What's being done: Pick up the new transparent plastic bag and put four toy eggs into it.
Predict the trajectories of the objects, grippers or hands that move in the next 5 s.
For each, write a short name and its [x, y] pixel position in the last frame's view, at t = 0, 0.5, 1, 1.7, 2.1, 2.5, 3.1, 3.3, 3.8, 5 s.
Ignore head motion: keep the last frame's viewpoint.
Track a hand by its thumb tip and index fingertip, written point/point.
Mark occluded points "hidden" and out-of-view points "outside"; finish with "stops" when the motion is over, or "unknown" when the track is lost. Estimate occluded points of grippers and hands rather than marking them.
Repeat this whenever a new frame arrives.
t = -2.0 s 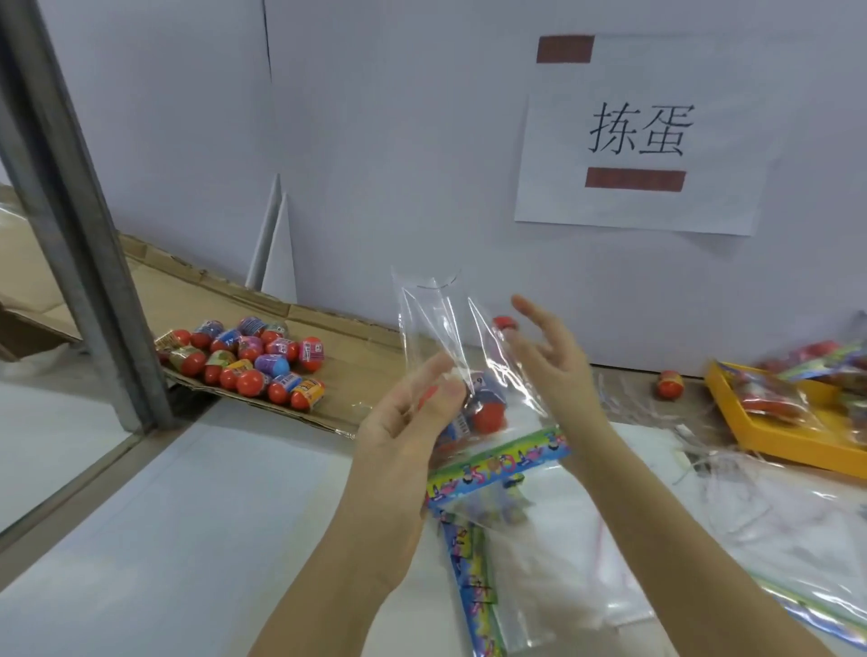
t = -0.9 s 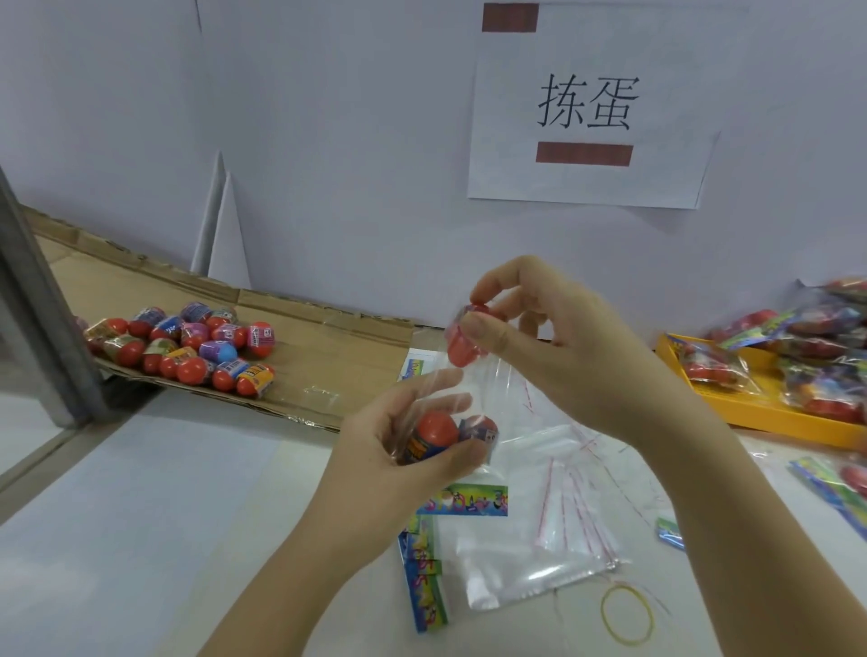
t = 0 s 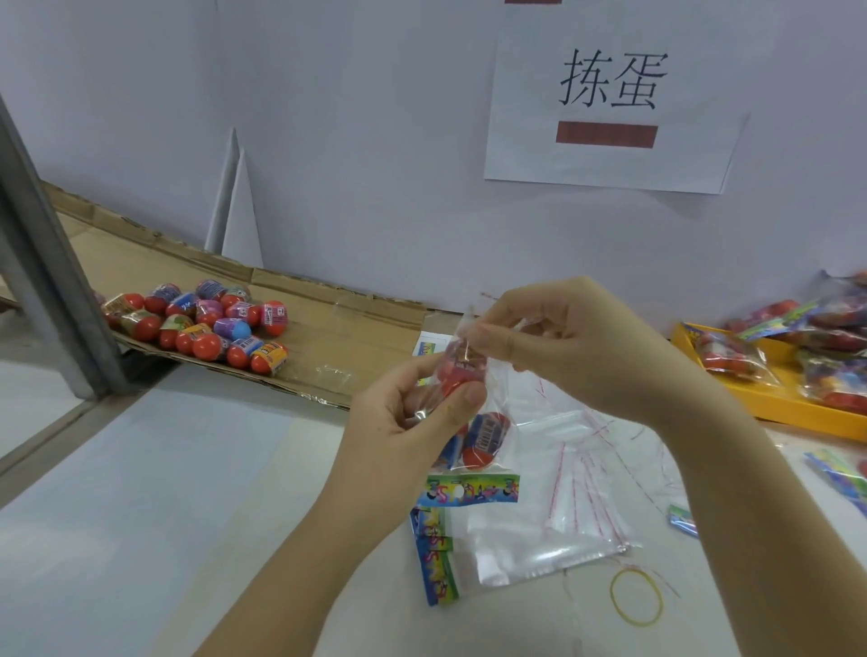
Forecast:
clear plastic bag with colorful header: [470, 413] [466, 406] [460, 406] [328, 323] [359, 336] [390, 349] [436, 382] [438, 378] [428, 374] [434, 380]
red toy egg with pink wrapper: [461, 368] [452, 368] [445, 374] [282, 295] [319, 307] [354, 318] [412, 346] stops
red toy egg with orange wrapper: [268, 359] [268, 359] [268, 359] [389, 281] [472, 227] [569, 164] [460, 282] [454, 262] [455, 265] [465, 327]
left hand: [481, 393]/[477, 360] [475, 388]/[475, 369] [473, 387]/[472, 351] [310, 295]/[330, 284] unknown
right hand: [466, 331]/[457, 346] [463, 329]/[454, 344] [455, 348]/[454, 354] unknown

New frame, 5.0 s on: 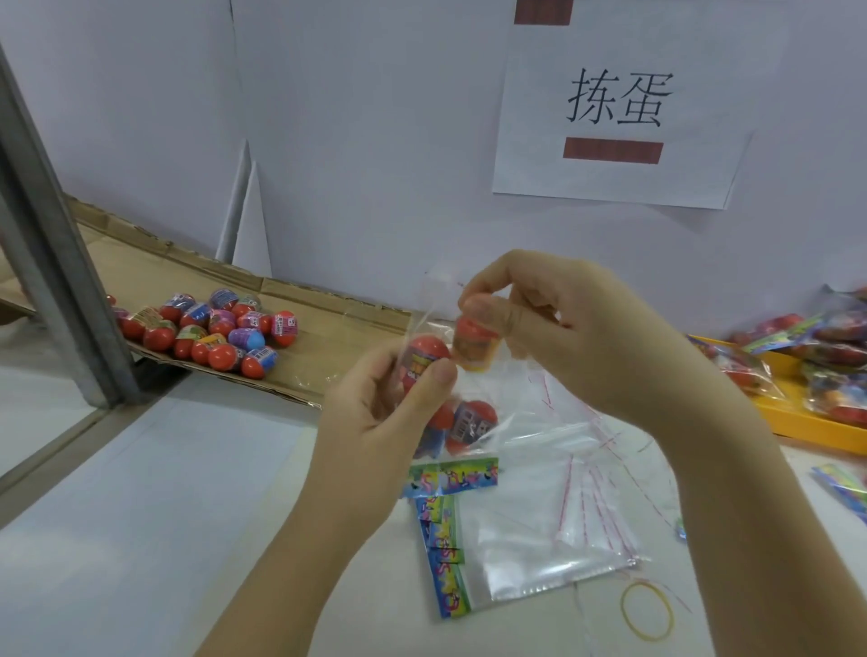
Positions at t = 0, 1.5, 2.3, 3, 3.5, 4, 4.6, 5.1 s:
clear plastic bag with colorful header: [451, 396] [431, 402] [440, 429] [448, 435] [455, 435] [454, 436] [434, 419] [379, 398]
red toy egg with pink wrapper: [423, 363] [399, 366] [424, 385] [431, 397] [435, 405] [420, 395] [403, 383] [343, 373]
red toy egg with orange wrapper: [475, 340] [443, 360] hidden hidden [467, 404] [462, 401] [449, 374] [385, 357]
thin adhesive backing strip: hidden hidden hidden hidden [465, 333] [488, 314] [513, 293] [553, 405]
left hand: [459, 363]/[460, 351] [373, 343]/[410, 333] [394, 347]/[403, 298] [415, 375]/[419, 307] [418, 361]/[431, 313] [414, 377]/[419, 300] [367, 346]/[375, 289] [313, 337]/[324, 298]
right hand: [460, 302]/[455, 314] [432, 312]/[426, 332] [423, 305]/[413, 302] [455, 289]/[451, 320] [488, 310]/[487, 309] [457, 302]/[460, 324] [563, 273]/[561, 276] [578, 407]/[576, 418]

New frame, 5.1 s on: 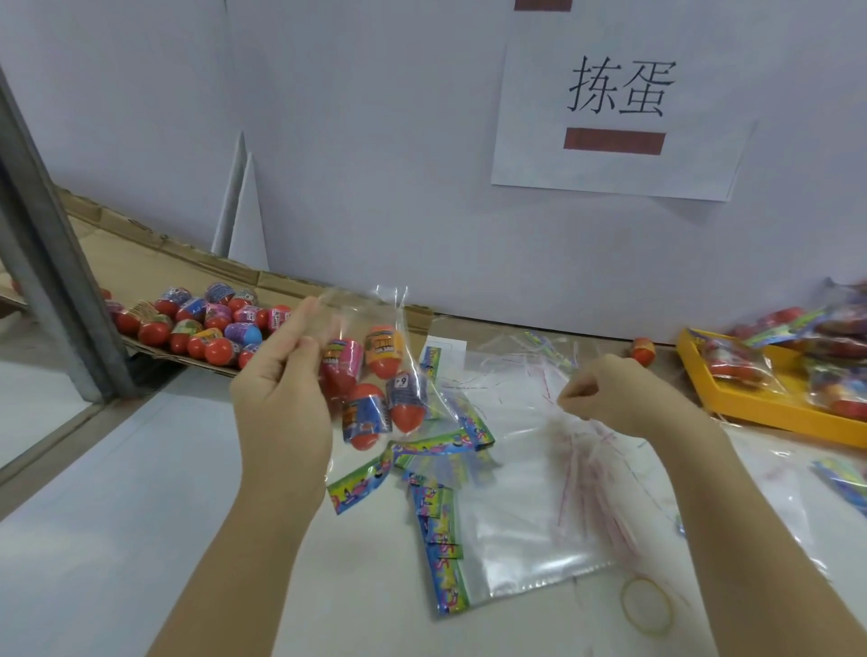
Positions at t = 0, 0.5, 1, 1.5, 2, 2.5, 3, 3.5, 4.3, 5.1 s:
clear plastic bag with colorful header: [377, 393] [399, 403] [410, 406] [422, 401] [425, 402] [436, 392] [455, 383] [445, 387] [463, 397] [464, 391]
red toy egg with pink wrapper: [340, 367] [371, 373] [380, 376] [391, 371] [394, 370] [394, 366] [411, 352] [399, 348] [416, 359] [405, 356]
red toy egg with orange wrapper: [383, 351] [415, 362] [424, 366] [434, 363] [435, 366] [439, 357] [460, 341] [449, 338] [464, 349] [459, 345]
left hand: [309, 330]/[321, 291] [332, 328]/[340, 293] [341, 331]/[352, 292] [352, 336]/[378, 307] [373, 327]/[409, 332] [357, 333]/[394, 327] [388, 338]/[423, 317] [375, 330]/[397, 295] [376, 358]/[408, 371] [437, 390]/[405, 327]
right hand: [578, 402]/[576, 412] [578, 318]/[547, 328] [592, 281]/[578, 267] [427, 328]/[427, 342] [444, 337]/[436, 335] [463, 323]/[456, 312] [498, 305]/[479, 286] [482, 320]/[471, 303] [506, 325]/[520, 313] [517, 310]/[520, 308]

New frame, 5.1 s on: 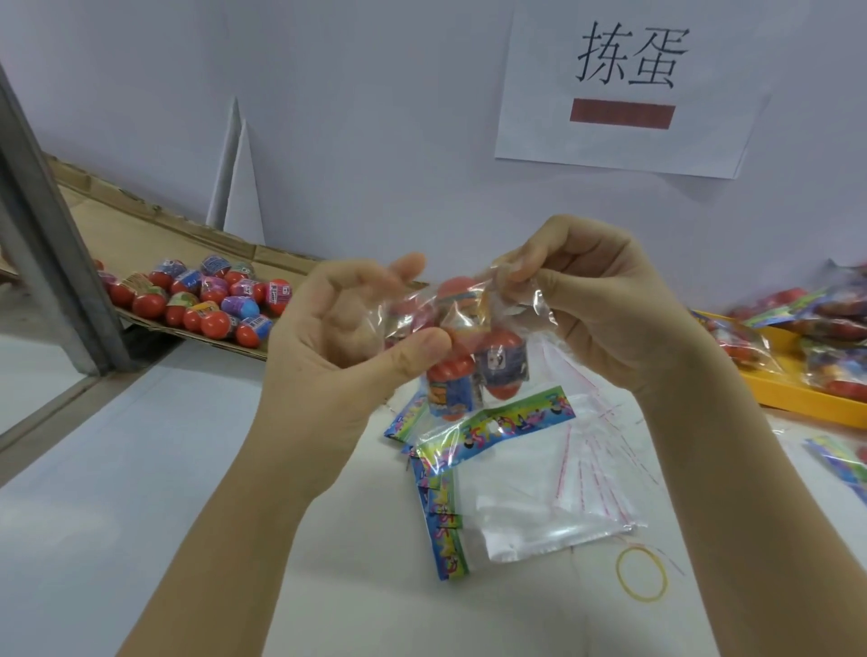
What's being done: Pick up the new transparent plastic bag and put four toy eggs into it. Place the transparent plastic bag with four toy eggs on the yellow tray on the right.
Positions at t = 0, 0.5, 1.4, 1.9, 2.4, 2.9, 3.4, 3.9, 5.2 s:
clear plastic bag with colorful header: [469, 359] [466, 348] [517, 353] hidden hidden hidden hidden hidden hidden
clear plastic bag with colorful header: hidden hidden hidden hidden hidden [501, 434] [490, 374] [462, 399] [436, 324]
red toy egg with pink wrapper: [409, 322] [423, 314] [472, 322] hidden hidden hidden hidden hidden hidden
red toy egg with orange wrapper: [465, 312] [483, 305] [522, 303] hidden hidden hidden hidden hidden hidden
left hand: [442, 358]/[410, 293] [457, 370]/[457, 309] unknown
right hand: [526, 275]/[528, 274] [540, 257]/[533, 242] [512, 330]/[513, 309] unknown

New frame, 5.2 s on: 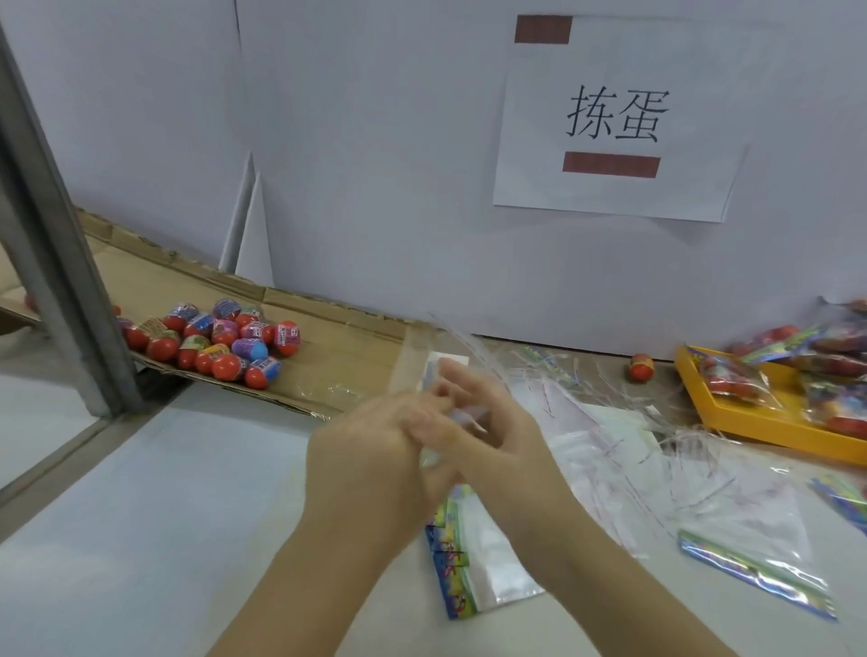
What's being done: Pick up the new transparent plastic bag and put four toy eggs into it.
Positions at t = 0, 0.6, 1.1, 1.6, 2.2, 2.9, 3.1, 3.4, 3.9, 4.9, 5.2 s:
clear plastic bag with colorful header: [440, 373] [346, 361] [305, 343] [306, 346] [474, 413] [475, 429] [475, 432] [470, 432] [463, 449] [480, 424] [476, 424]
red toy egg with blue wrapper: [263, 373] hidden hidden [393, 312] [529, 366] [506, 387] [499, 398] [489, 386] [445, 463] [464, 429] [463, 443]
left hand: [460, 434]/[450, 414] [325, 355]/[338, 344] [298, 346]/[303, 329] [311, 351]/[309, 329] [490, 442]/[478, 382] [491, 437]/[481, 374] [506, 437]/[487, 364] [501, 426]/[486, 359] [470, 414]/[468, 370] [481, 461]/[492, 434] [490, 472]/[496, 451]
right hand: [400, 417]/[420, 369] [399, 369]/[396, 349] unknown

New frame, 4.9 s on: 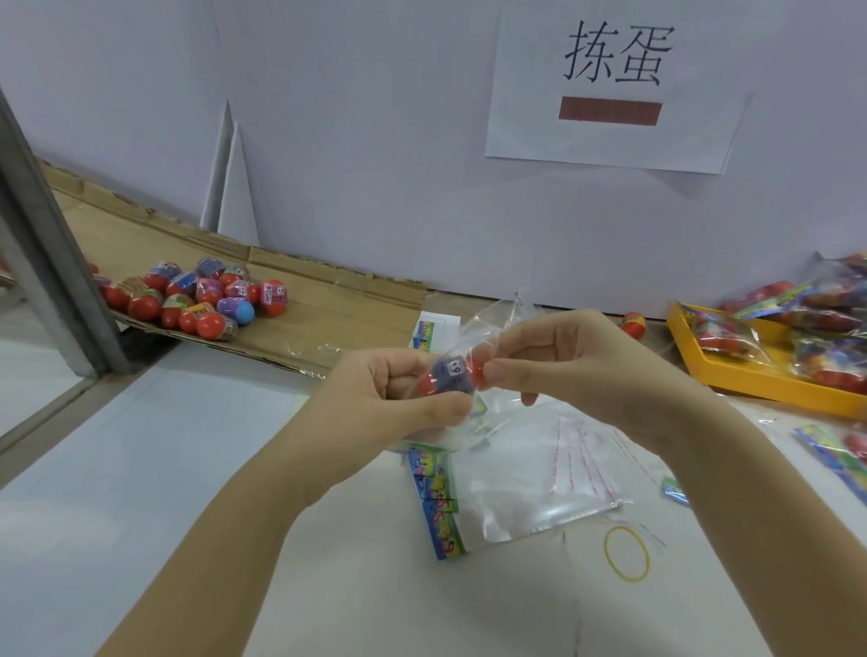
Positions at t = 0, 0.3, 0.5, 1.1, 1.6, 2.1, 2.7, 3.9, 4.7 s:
clear plastic bag with colorful header: [467, 373] [464, 373] [466, 376] [452, 387] [454, 369] [457, 370] [434, 368] [371, 302] [387, 339]
red toy egg with blue wrapper: [451, 377] [451, 391] [456, 399] [448, 381] [443, 359] [446, 353] [407, 341] [344, 299] [369, 304]
red toy egg with pink wrapper: [274, 298] [274, 298] [274, 298] [274, 298] [274, 298] [274, 298] [274, 298] [453, 151] [428, 277]
left hand: [467, 407]/[480, 382] [478, 420]/[484, 400] [484, 420]/[490, 399] [459, 357]/[462, 343] [450, 361]/[454, 346] [450, 372]/[453, 344] [430, 357]/[431, 339] [354, 325]/[355, 300] [393, 331]/[384, 303]
right hand: [476, 373]/[467, 370] [468, 382]/[463, 374] [468, 385]/[461, 387] [481, 331]/[485, 347] [497, 315]/[491, 335] [494, 323]/[491, 341] [464, 337]/[474, 324] [463, 175]/[487, 145] [454, 294]/[451, 272]

